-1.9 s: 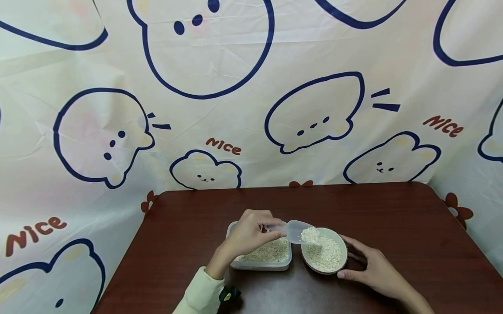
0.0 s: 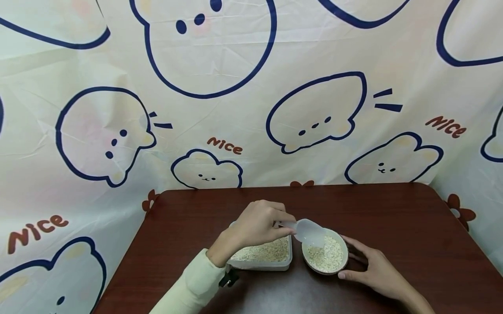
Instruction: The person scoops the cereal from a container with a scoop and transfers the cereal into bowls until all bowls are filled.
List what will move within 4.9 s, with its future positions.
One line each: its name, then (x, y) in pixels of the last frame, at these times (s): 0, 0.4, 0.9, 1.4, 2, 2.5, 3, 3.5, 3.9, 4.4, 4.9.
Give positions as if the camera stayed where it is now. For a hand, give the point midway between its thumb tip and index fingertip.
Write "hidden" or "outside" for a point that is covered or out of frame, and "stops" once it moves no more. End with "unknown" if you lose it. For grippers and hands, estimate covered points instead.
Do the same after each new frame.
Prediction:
translucent plastic scoop: (305, 231) (280, 224) (247, 227) (238, 232) (241, 237) (255, 241) (260, 242) (261, 243) (260, 243) (256, 241) (251, 236)
left hand: (291, 230) (265, 225) (231, 229) (223, 233) (230, 236) (243, 242) (249, 244) (250, 244) (249, 245) (245, 243) (238, 239)

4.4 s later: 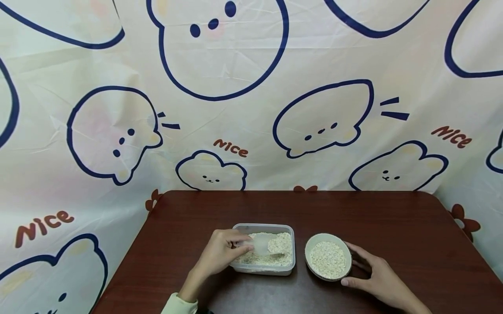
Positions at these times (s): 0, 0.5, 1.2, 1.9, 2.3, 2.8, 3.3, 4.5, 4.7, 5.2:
translucent plastic scoop: (260, 244) (255, 239) (258, 232) (288, 234) (298, 236) (303, 243) (306, 238) (305, 235) (294, 230) (263, 228)
left hand: (249, 246) (242, 242) (245, 235) (273, 234) (286, 235) (291, 241) (294, 237) (291, 233) (280, 230) (249, 229)

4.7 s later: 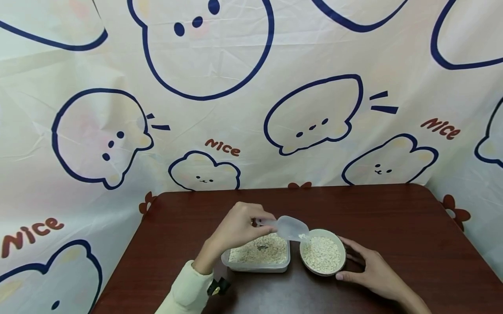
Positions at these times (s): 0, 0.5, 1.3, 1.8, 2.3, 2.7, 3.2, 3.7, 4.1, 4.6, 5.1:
translucent plastic scoop: (287, 228) (256, 226) (235, 232) (243, 235) (256, 239) (260, 239) (264, 240) (262, 240) (259, 238) (247, 233) (243, 230)
left hand: (273, 229) (243, 229) (223, 234) (232, 238) (245, 239) (249, 239) (252, 242) (252, 243) (247, 241) (234, 238) (228, 234)

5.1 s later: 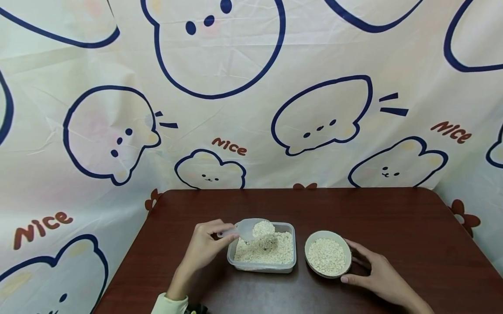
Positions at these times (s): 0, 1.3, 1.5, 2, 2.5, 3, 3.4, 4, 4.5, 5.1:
translucent plastic scoop: (248, 229) (293, 231) (299, 233) (306, 239) (305, 240) (301, 236) (300, 234) (279, 226) (257, 227) (241, 237)
left hand: (234, 233) (281, 232) (287, 234) (295, 241) (294, 241) (289, 236) (288, 235) (265, 229) (241, 229) (226, 237)

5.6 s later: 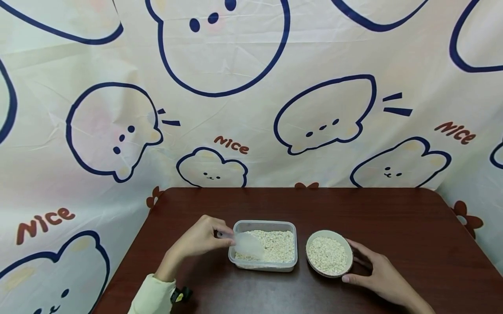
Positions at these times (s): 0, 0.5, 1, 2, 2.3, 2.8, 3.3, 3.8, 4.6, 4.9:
translucent plastic scoop: (244, 243) (256, 247) (265, 248) (266, 250) (263, 249) (260, 246) (254, 238) (251, 233) (274, 232) (288, 234)
left hand: (232, 242) (244, 246) (253, 249) (255, 251) (251, 249) (247, 246) (240, 240) (235, 236) (257, 233) (273, 235)

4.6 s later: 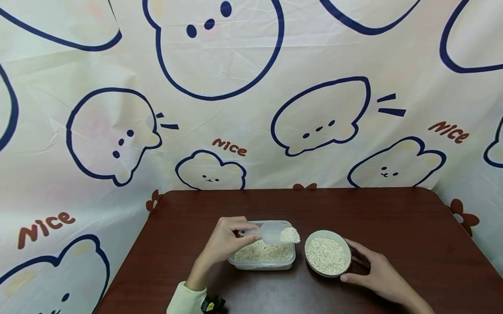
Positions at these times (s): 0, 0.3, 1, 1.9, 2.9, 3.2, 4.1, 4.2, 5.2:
translucent plastic scoop: (273, 232) (286, 234) (309, 234) (309, 234) (267, 224) (250, 228) (240, 239) (243, 241) (261, 247)
left hand: (256, 234) (272, 235) (296, 234) (296, 232) (251, 225) (236, 229) (229, 239) (231, 241) (251, 248)

